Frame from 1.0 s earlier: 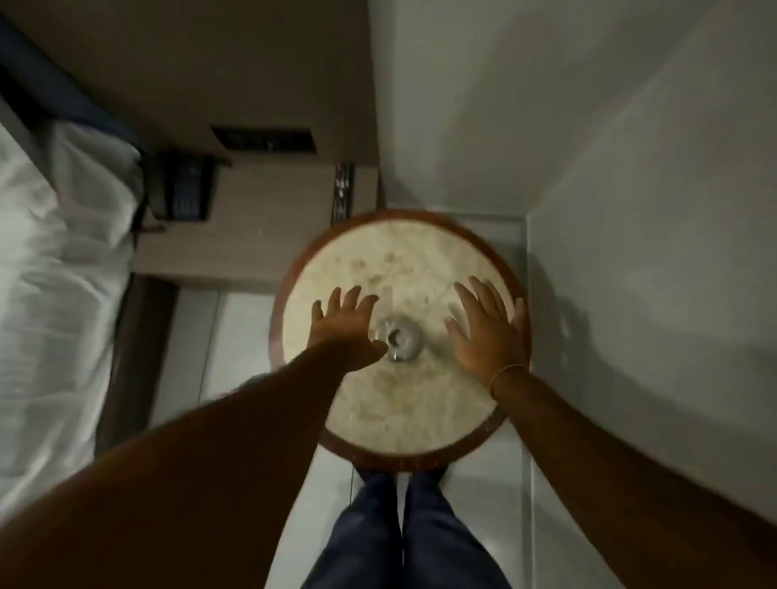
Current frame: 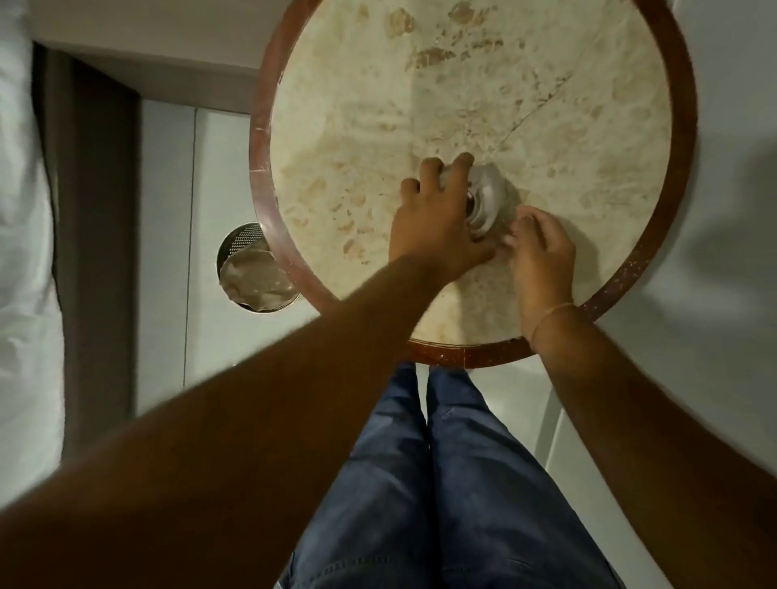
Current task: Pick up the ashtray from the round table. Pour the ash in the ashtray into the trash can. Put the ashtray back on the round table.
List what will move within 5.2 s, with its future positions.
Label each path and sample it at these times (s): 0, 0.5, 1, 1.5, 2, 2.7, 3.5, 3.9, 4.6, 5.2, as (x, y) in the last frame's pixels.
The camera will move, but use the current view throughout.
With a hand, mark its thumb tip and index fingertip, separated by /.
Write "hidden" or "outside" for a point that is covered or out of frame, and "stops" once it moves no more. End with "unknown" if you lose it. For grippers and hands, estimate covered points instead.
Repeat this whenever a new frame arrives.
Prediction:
steel ashtray bowl: (476, 203) (395, 264) (261, 279) (175, 307) (139, 292) (183, 303) (236, 306) (333, 278) (477, 161) (486, 174)
ring-shaped steel ashtray lid: (469, 200) (354, 275) (223, 470) (264, 479) (245, 470) (230, 445) (168, 375) (307, 286) (473, 158) (483, 170)
left hand: (492, 246)/(462, 158) (398, 303)/(321, 221) (259, 466)/(184, 448) (288, 469)/(232, 472) (253, 463)/(224, 462) (235, 438)/(212, 438) (190, 367)/(141, 356) (353, 305)/(277, 240) (499, 197)/(464, 115) (510, 208)/(487, 108)
right hand: (520, 218)/(511, 208) (388, 210)/(355, 249) (240, 231)/(236, 266) (154, 333)/(163, 277) (119, 310)/(128, 260) (169, 324)/(155, 272) (199, 280)/(230, 300) (306, 244)/(313, 264) (603, 221)/(542, 229) (611, 286)/(566, 281)

